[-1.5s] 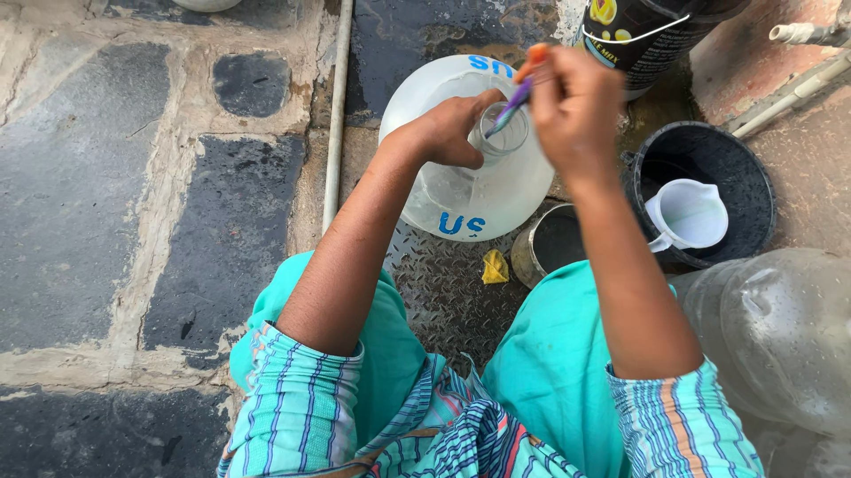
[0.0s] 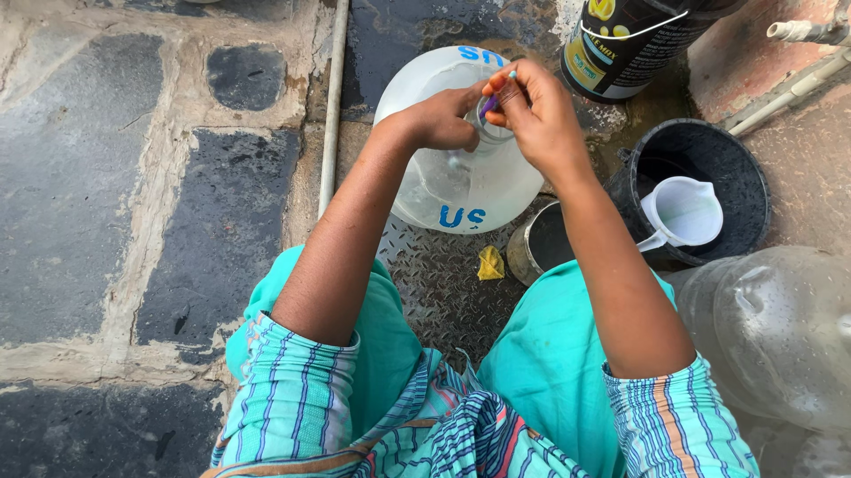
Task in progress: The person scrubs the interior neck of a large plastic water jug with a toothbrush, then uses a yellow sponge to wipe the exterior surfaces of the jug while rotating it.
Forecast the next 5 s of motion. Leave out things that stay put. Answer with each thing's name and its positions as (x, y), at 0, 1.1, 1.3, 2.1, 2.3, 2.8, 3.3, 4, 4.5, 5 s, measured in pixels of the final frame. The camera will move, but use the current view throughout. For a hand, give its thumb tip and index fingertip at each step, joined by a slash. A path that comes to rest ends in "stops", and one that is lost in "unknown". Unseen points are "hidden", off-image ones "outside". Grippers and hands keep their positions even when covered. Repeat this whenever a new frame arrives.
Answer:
purple and teal toothbrush: (491, 104) (510, 94) (512, 94) (528, 102) (497, 121) (499, 124) (506, 103) (497, 112) (500, 107) (516, 109)
left hand: (464, 146)/(490, 83) (464, 145)/(496, 101) (465, 148)/(496, 103) (464, 155)/(498, 108) (472, 154)/(498, 93) (471, 156)/(498, 87) (496, 158)/(497, 77) (499, 170)/(499, 77) (496, 175)/(478, 79) (496, 172)/(484, 85)
right hand: (495, 78)/(489, 90) (533, 56)/(520, 65) (532, 48)/(521, 64) (564, 63)/(548, 77) (501, 75)/(497, 81) (494, 74)/(496, 94) (520, 60)/(514, 74) (500, 73)/(500, 87) (494, 65)/(495, 78) (520, 63)/(516, 80)

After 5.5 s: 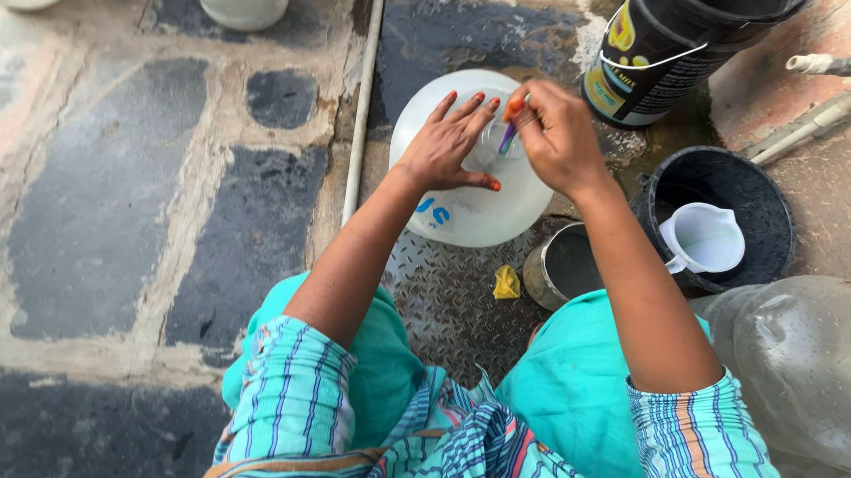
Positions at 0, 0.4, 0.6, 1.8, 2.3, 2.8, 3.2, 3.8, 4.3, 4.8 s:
purple and teal toothbrush: (511, 131) (545, 124) (527, 134) (523, 125) (510, 145) (508, 150) (526, 123) (520, 153) (512, 154) (519, 128)
left hand: (499, 192)/(491, 101) (504, 194)/(495, 100) (505, 194)/(495, 100) (526, 177)/(488, 91) (491, 196)/(519, 114) (496, 194)/(515, 142) (495, 185)/(510, 119) (486, 195)/(518, 135) (493, 190)/(515, 145) (511, 171)/(504, 115)
right hand: (509, 95)/(512, 114) (571, 89)/(561, 106) (533, 101)/(531, 110) (530, 101)/(526, 112) (517, 120)/(513, 124) (517, 141)/(518, 134) (550, 97)/(538, 109) (526, 121)/(523, 134) (517, 140)/(515, 135) (542, 101)/(527, 113)

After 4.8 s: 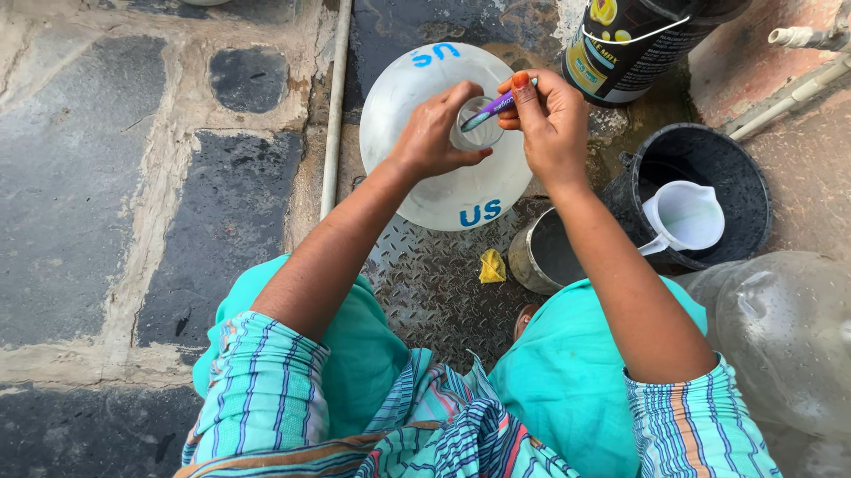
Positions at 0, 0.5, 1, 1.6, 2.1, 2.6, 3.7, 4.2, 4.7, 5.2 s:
translucent plastic water jug with blue US lettering: (447, 137) (452, 156) (465, 148) (460, 145) (458, 144) (461, 144) (464, 140) (469, 134) (446, 141) (447, 143)
purple and teal toothbrush: (495, 106) (491, 148) (500, 130) (490, 120) (486, 123) (489, 125) (504, 128) (503, 117) (479, 132) (489, 131)
left hand: (488, 153)/(480, 93) (458, 186)/(486, 139) (465, 170)/(502, 105) (464, 164)/(493, 106) (465, 162)/(495, 102) (467, 164)/(494, 103) (473, 165)/(488, 111) (503, 151)/(491, 82) (457, 170)/(479, 99) (461, 167)/(485, 98)
right hand: (518, 76)/(503, 90) (490, 130)/(492, 128) (507, 80)/(500, 95) (501, 83)/(490, 90) (489, 85)/(483, 87) (484, 92)/(482, 98) (505, 99)/(504, 110) (500, 85)/(501, 100) (488, 110)/(476, 116) (500, 109)/(495, 112)

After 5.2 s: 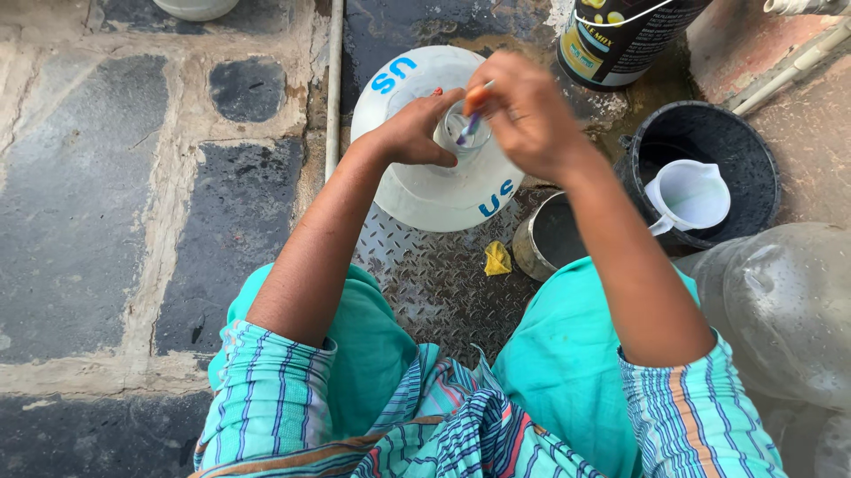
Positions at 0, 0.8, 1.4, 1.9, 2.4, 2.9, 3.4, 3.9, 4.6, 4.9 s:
translucent plastic water jug with blue US lettering: (437, 139) (435, 141) (446, 135) (452, 136) (451, 142) (451, 139) (454, 141) stops
purple and teal toothbrush: (472, 125) (475, 124) (495, 120) (479, 128) (475, 131) (483, 126) (493, 132) (507, 128) (473, 128) (508, 130)
left hand: (453, 162)/(473, 92) (439, 170)/(463, 104) (453, 163)/(482, 102) (489, 170)/(480, 83) (468, 170)/(485, 115) (461, 168)/(486, 102) (462, 170)/(488, 95) (463, 167)/(488, 98) (461, 171)/(487, 114) (461, 173)/(491, 111)
right hand: (482, 102)/(477, 105) (483, 93)/(487, 110) (512, 79)/(513, 102) (481, 102)/(480, 108) (469, 98)/(470, 111) (482, 100)/(487, 116) (510, 109)/(513, 118) (526, 105)/(538, 123) (464, 112)/(480, 110) (517, 110)/(530, 114)

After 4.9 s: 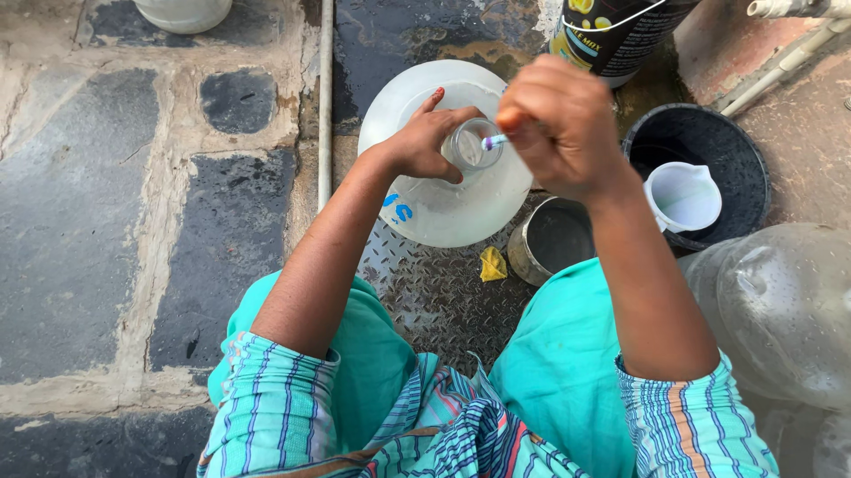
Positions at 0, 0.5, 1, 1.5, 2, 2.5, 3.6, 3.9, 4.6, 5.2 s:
translucent plastic water jug with blue US lettering: (447, 154) (445, 156) (448, 158) (448, 159) (442, 154) (442, 146) (452, 145) (440, 144) (427, 150) (428, 144)
purple and teal toothbrush: (495, 141) (496, 141) (481, 146) (484, 149) (553, 137) (607, 128) (546, 245) stops
yellow sponge: (492, 266) (492, 266) (492, 266) (492, 266) (492, 266) (492, 266) (493, 229) (526, 183) (497, 146) (515, 102)
left hand: (452, 182)/(479, 120) (450, 185)/(483, 122) (455, 189)/(483, 126) (455, 189)/(485, 119) (453, 182)/(474, 124) (455, 160)/(471, 100) (455, 148)/(456, 105) (454, 155)/(463, 95) (445, 176)/(460, 111) (481, 161)/(477, 92)
right hand: (502, 122)/(516, 125) (514, 106)/(512, 117) (472, 99)/(475, 117) (463, 98)/(472, 124) (458, 124)/(464, 109) (634, 98)/(618, 102) (507, 225)/(502, 226) (541, 176)/(535, 175) (486, 136)/(496, 109) (524, 116)/(550, 67)

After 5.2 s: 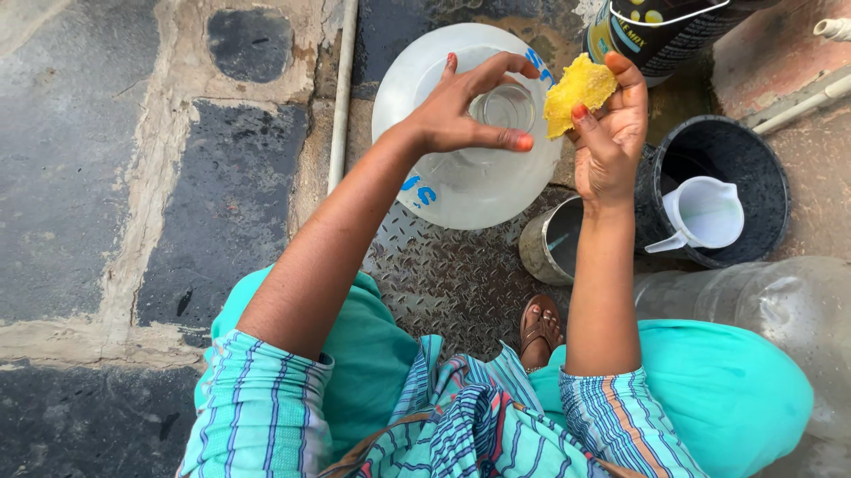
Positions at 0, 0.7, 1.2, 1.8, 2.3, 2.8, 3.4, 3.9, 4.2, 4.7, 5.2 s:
translucent plastic water jug with blue US lettering: (467, 126) (463, 128) (465, 128) (458, 128) (449, 115) (433, 128) (425, 115) (424, 114) (422, 131) (424, 138) (426, 141)
yellow sponge: (577, 93) (571, 86) (563, 106) (528, 138) (496, 127) (480, 49) (470, 164) (475, 166) (446, 101) (410, 152) (501, 151)
left hand: (523, 152)/(528, 76) (522, 102)/(523, 95) (527, 108)/(515, 101) (523, 109)/(509, 99) (490, 87)/(478, 69) (444, 109)/(439, 88) (403, 68)/(388, 58) (396, 61)/(384, 51) (407, 94)/(403, 71) (406, 79)/(385, 64) (372, 89)/(362, 71)
right hand: (577, 109)/(613, 58) (585, 102)/(617, 39) (568, 114)/(588, 59) (515, 139)/(531, 96) (448, 170)/(480, 122) (461, 101)/(462, 52) (434, 213)/(466, 157) (440, 198)/(485, 156) (392, 151)/(443, 88) (380, 214)/(405, 152) (501, 178)/(503, 133)

